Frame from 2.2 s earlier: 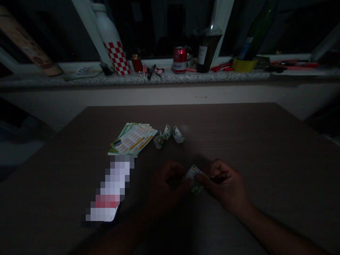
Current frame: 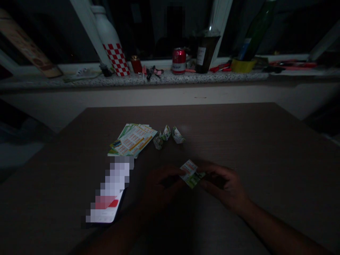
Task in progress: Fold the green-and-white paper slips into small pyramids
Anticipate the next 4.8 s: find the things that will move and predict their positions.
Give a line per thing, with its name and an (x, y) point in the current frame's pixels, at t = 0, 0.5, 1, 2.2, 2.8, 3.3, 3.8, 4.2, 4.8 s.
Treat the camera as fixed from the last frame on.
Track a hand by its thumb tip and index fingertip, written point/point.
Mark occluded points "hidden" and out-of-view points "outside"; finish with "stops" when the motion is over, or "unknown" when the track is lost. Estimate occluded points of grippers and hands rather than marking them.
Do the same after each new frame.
folded green-and-white paper slip: (192, 174) (192, 170) (192, 172) (191, 195) (197, 190) (196, 184) (189, 188) (195, 193) (196, 192)
left hand: (183, 180)/(185, 175) (186, 177)/(189, 177) (185, 175)/(181, 179) (189, 187)/(183, 193) (191, 184)/(189, 193) (190, 181)/(186, 191) (186, 178)/(183, 184) (190, 181)/(185, 193) (189, 181)/(184, 198)
right hand: (199, 181)/(197, 173) (201, 173)/(200, 177) (198, 173)/(210, 181) (201, 189)/(205, 203) (195, 192)/(206, 211) (191, 203)/(204, 215) (194, 191)/(192, 197) (198, 189)/(193, 185) (194, 193)/(198, 184)

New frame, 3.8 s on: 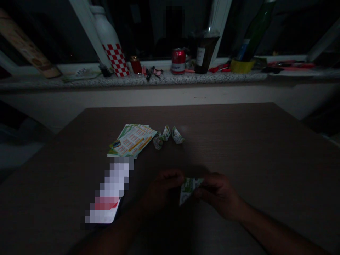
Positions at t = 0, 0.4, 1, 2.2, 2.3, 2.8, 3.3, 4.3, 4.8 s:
folded green-and-white paper slip: (189, 188) (195, 194) (196, 192) (191, 173) (191, 173) (190, 178) (191, 181) (189, 194) (188, 187)
left hand: (186, 178)/(182, 184) (190, 181)/(184, 194) (189, 181)/(184, 199) (189, 179)/(189, 175) (190, 180)/(189, 175) (187, 176)/(188, 178) (189, 176)/(188, 180) (191, 178)/(186, 197) (188, 171)/(186, 192)
right hand: (193, 192)/(192, 197) (198, 189)/(192, 185) (194, 193)/(197, 184) (192, 182)/(192, 177) (190, 183)/(190, 180) (187, 190)/(194, 197) (189, 190)/(199, 202) (191, 186)/(195, 201) (188, 197)/(185, 179)

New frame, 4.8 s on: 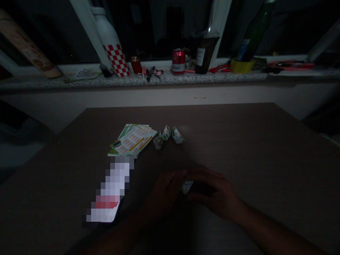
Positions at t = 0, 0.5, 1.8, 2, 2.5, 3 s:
folded green-and-white paper slip: (188, 186) (191, 175) (196, 181) (195, 182) (192, 181) (194, 174)
left hand: (188, 171)/(186, 192) (187, 176)/(187, 174) (194, 184)/(192, 193) (192, 183)/(191, 189) (190, 180)/(189, 191) (194, 183)/(192, 200)
right hand: (188, 196)/(185, 179) (195, 178)/(192, 180) (195, 179)/(195, 182) (196, 183)/(199, 200) (193, 188)/(201, 207) (195, 181)/(196, 197)

